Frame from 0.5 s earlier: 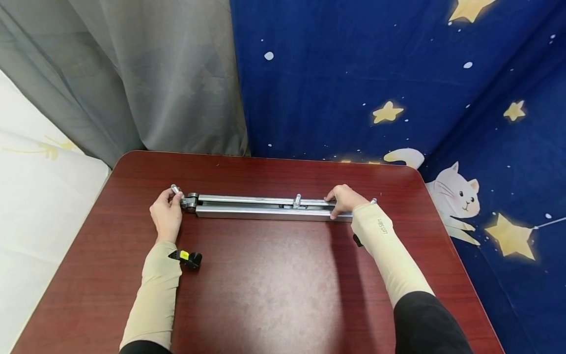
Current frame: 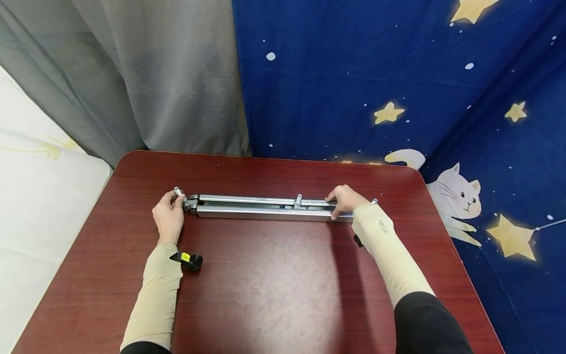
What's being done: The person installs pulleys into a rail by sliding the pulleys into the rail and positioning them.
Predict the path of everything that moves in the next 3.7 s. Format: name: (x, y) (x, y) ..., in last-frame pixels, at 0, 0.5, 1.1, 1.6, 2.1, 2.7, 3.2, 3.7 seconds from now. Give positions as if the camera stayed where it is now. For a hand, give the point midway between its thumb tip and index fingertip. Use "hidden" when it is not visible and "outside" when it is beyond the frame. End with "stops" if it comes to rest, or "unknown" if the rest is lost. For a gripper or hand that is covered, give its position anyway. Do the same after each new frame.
metal pulley with bolt: (187, 202) (188, 202) (193, 201) (193, 201) (194, 200) (203, 199) (209, 199) hidden
left hand: (175, 193) (178, 193) (184, 193) (187, 192) (190, 191) (197, 191) (203, 191) unknown

